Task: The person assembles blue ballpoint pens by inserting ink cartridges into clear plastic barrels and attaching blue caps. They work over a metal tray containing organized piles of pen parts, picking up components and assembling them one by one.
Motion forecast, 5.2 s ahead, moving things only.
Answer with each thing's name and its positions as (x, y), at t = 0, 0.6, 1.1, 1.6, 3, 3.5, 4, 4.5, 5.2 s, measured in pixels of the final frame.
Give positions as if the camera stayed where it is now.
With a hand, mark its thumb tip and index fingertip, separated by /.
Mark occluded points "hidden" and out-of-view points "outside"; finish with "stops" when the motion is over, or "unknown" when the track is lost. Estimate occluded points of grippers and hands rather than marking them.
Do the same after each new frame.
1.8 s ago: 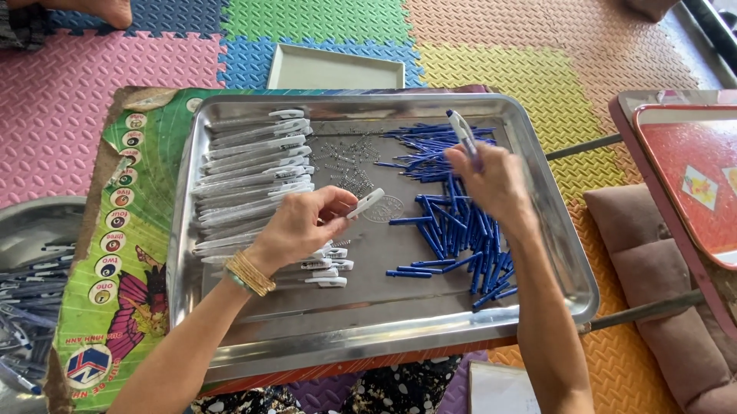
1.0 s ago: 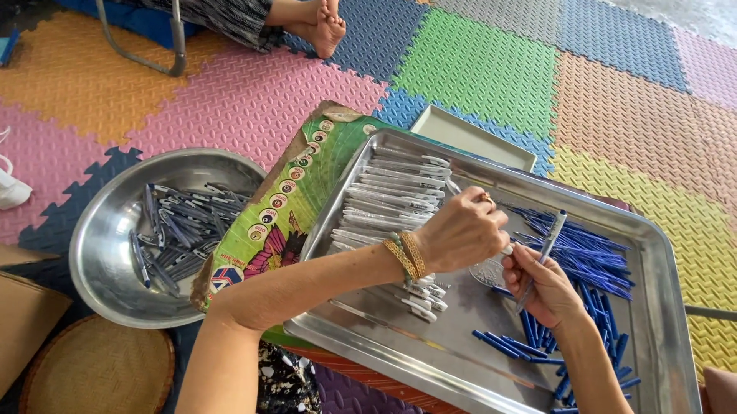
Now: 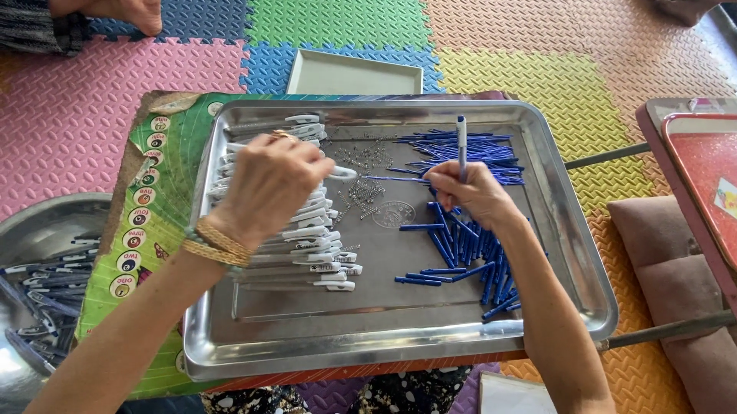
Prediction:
white and blue ballpoint pen: (462, 161) (453, 166) (508, 134) (496, 134) (501, 192) (482, 195) (466, 185) (438, 184) (446, 176)
clear pen barrel with white clip: (294, 161) (271, 177) hidden hidden hidden hidden hidden hidden hidden
bunch of ballpoint pens: hidden hidden hidden hidden hidden hidden outside (188, 245) (183, 262)
left hand: (307, 171)/(318, 174) (284, 186)/(292, 172) (381, 191)/(382, 187) (61, 229)/(41, 209) (257, 264)/(243, 255) (148, 313)/(125, 309) (30, 320)/outside (210, 224)/(183, 202) (171, 253)/(165, 242)
right hand: (431, 178)/(427, 177) (433, 172)/(433, 176) (483, 147)/(477, 142) (491, 144)/(495, 131) (491, 198)/(483, 183) (476, 203)/(467, 190) (459, 193)/(461, 188) (439, 193)/(429, 178) (428, 184)/(424, 173)

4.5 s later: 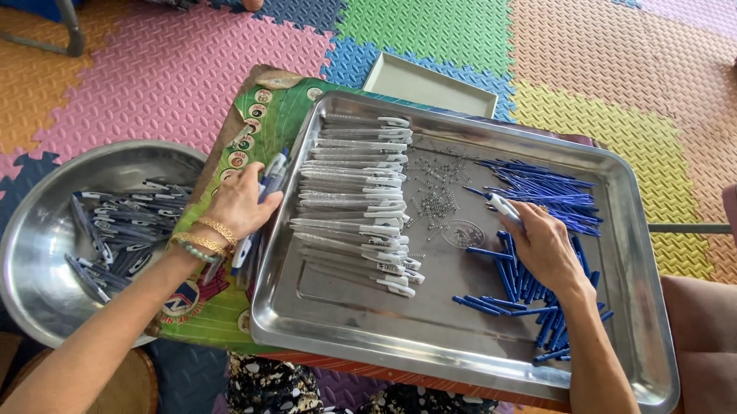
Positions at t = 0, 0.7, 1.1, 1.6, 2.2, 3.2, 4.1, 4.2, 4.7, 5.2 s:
white and blue ballpoint pen: (509, 214) (526, 209) (488, 227) (517, 185) (549, 225) (544, 231) (539, 234) (541, 234) (477, 299) (542, 209)
bunch of ballpoint pens: (260, 213) (260, 226) (286, 215) stops
clear pen with white clip: hidden (232, 233) (241, 175) (453, 240) (445, 230) (444, 232) (444, 232) (444, 232) (439, 231) (441, 256)
left hand: (282, 199)/(263, 173) (243, 217)/(237, 205) (237, 177)/(247, 155) (458, 226)/(469, 215) (448, 231)/(461, 210) (450, 232)/(461, 214) (450, 233)/(460, 215) (450, 232)/(460, 214) (449, 227)/(454, 212) (449, 256)/(468, 228)
right hand: (508, 223)/(501, 206) (506, 213)/(501, 200) (487, 237)/(501, 246) (487, 191)/(464, 191) (506, 208)/(486, 219) (466, 217)/(476, 215) (465, 219)/(475, 218) (465, 221)/(475, 220) (451, 235)/(452, 239) (498, 207)/(479, 204)

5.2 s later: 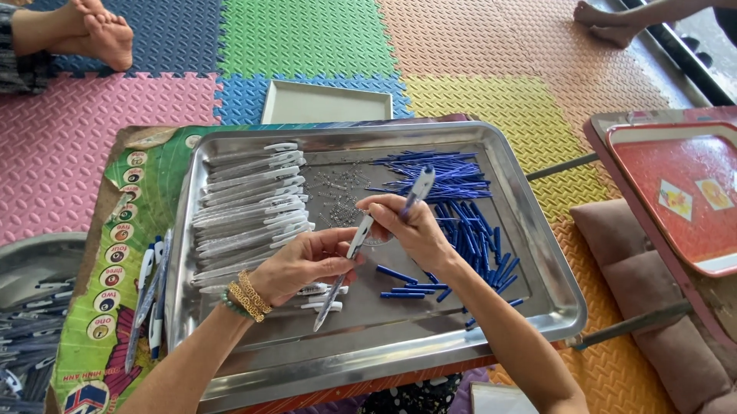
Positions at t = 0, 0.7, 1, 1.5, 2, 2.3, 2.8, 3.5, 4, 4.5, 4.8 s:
white and blue ballpoint pen: (415, 198) (456, 182) (382, 181) (381, 198) (422, 158) (406, 178) (413, 165) (413, 161) (424, 156) (443, 148) (434, 150)
clear pen with white clip: (343, 269) (323, 262) (304, 218) (305, 201) (270, 191) (327, 207) (332, 204) (347, 196) (355, 191) (346, 195) (345, 186)
thin blue ink refill: hidden hidden hidden hidden (375, 180) (378, 192) (377, 193) (379, 200) hidden hidden hidden
left hand: (351, 265)/(365, 233) (339, 259)/(352, 224) (326, 223)/(341, 217) (333, 211)/(337, 207) (274, 190)/(293, 184) (352, 215)/(346, 205) (361, 223)/(354, 216) (373, 214)/(369, 212) (379, 209)/(376, 204) (368, 217)/(368, 210) (372, 198)/(365, 190)
right hand: (376, 207)/(362, 209) (444, 198)/(452, 209) (366, 195)/(353, 209) (360, 201)/(346, 208) (398, 179)/(395, 179) (381, 201)/(378, 195) (390, 181)/(388, 185) (392, 176)/(391, 189) (402, 170)/(404, 184) (420, 155)/(420, 178) (412, 158)/(414, 184)

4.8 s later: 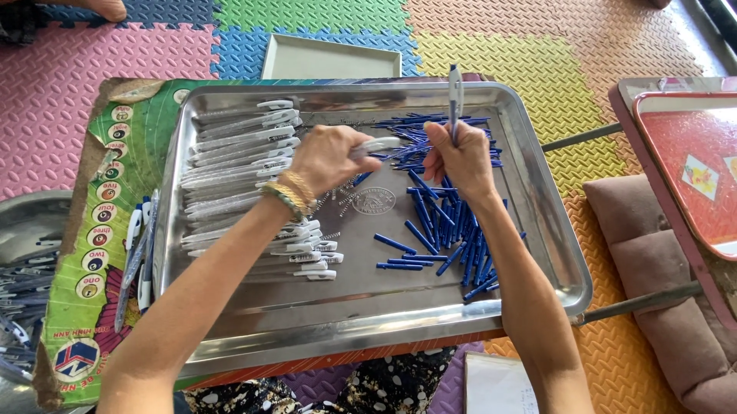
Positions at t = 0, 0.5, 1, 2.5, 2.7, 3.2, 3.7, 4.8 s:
white and blue ballpoint pen: (454, 113) (443, 119) (451, 112) (499, 97) (494, 92) (325, 204) (356, 163) (410, 169)
clear pen with white clip: (355, 151) (379, 157) (369, 153) (256, 216) (250, 218) hidden hidden hidden
clear pen with white clip: hidden hidden hidden hidden hidden (128, 220) (134, 228) (301, 183)
left hand: (383, 165)/(375, 155) (398, 168)/(393, 174) (398, 176)/(392, 175) (281, 234)/(294, 212) (272, 241)/(278, 208) (128, 252)/(115, 232) (139, 232)/(129, 237) (309, 197)/(316, 164)
right hand: (429, 121)/(429, 150) (419, 131)/(418, 155) (427, 118)/(419, 146) (482, 98)/(476, 100) (471, 98)/(463, 100) (321, 233)/(320, 242) (342, 187)/(332, 209) (351, 188)/(356, 173)

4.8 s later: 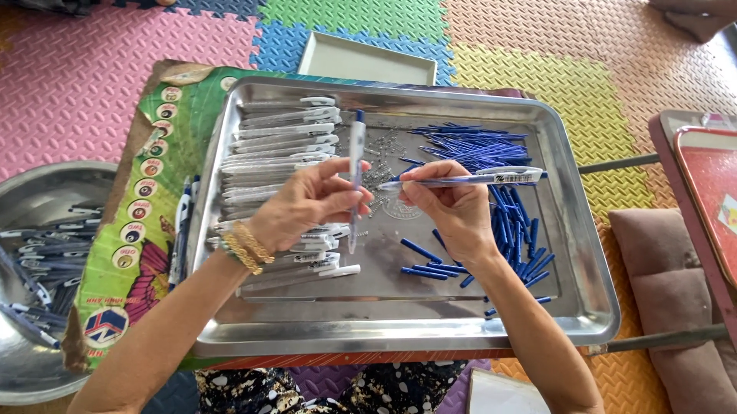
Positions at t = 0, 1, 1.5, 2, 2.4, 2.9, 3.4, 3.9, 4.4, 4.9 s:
white and blue ballpoint pen: (466, 179) (473, 190) (454, 217) (497, 170) (453, 146) (488, 152) (442, 178) (478, 159) (454, 168) (463, 160)
clear pen with white clip: (355, 182) (380, 208) (377, 214) (376, 216) (377, 241) (364, 231) (376, 189) (315, 137) (285, 248) (272, 259)
thin blue ink refill: hidden hidden hidden hidden hidden hidden hidden (410, 163) (425, 164) hidden
left hand: (362, 196)/(370, 165) (384, 209)/(395, 187) (385, 208)/(392, 190) (382, 210)/(395, 198) (386, 235)/(403, 221) (380, 228)/(394, 213) (392, 193)/(389, 194) (334, 156)/(338, 157) (299, 282)/(312, 257) (344, 284)/(341, 279)
right hand: (405, 192)/(411, 178) (402, 190)/(408, 187) (391, 201)/(393, 200) (443, 162)/(427, 174) (419, 173)/(413, 185) (484, 171)/(493, 179) (417, 180)/(407, 195) (444, 170)/(439, 174) (462, 172)/(443, 157) (452, 163)/(454, 175)

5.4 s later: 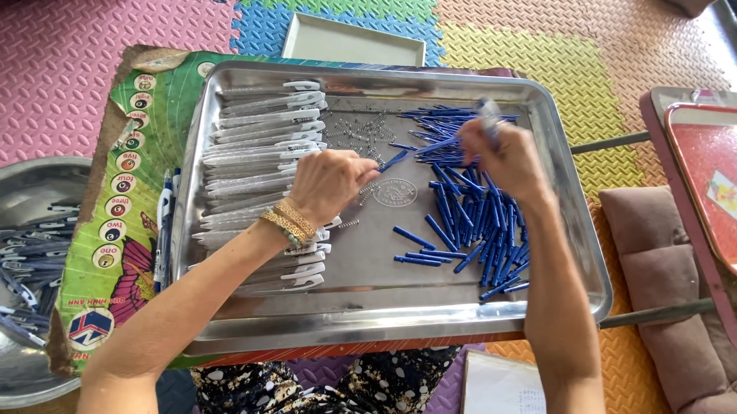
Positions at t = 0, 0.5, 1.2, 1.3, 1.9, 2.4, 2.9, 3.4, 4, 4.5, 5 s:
white and blue ballpoint pen: (492, 124) (539, 123) (538, 144) (544, 142) (471, 158) (456, 169) (453, 174) (449, 181) (457, 176) (438, 190) (476, 149)
clear pen with white clip: hidden hidden (128, 240) (148, 197) (359, 196) (360, 198) (360, 194) (363, 195) (366, 193) (362, 196) (368, 200)
left hand: (376, 176)/(375, 175) (174, 181)/(172, 155) (135, 204)/(133, 172) (155, 185)/(159, 152) (363, 170)/(373, 149) (365, 175)/(381, 156) (375, 193)/(379, 164) (377, 191)/(381, 165) (377, 192)/(383, 168) (379, 191)/(375, 170) (384, 199)/(388, 179)
right hand: (466, 139)/(459, 144) (523, 123)/(518, 113) (514, 127)/(482, 147) (522, 117)/(476, 150) (407, 159)/(408, 153) (390, 163)/(392, 157) (390, 174)/(392, 168) (383, 177)/(386, 167) (386, 174)/(390, 169) (374, 181)/(379, 177) (424, 147)/(411, 141)

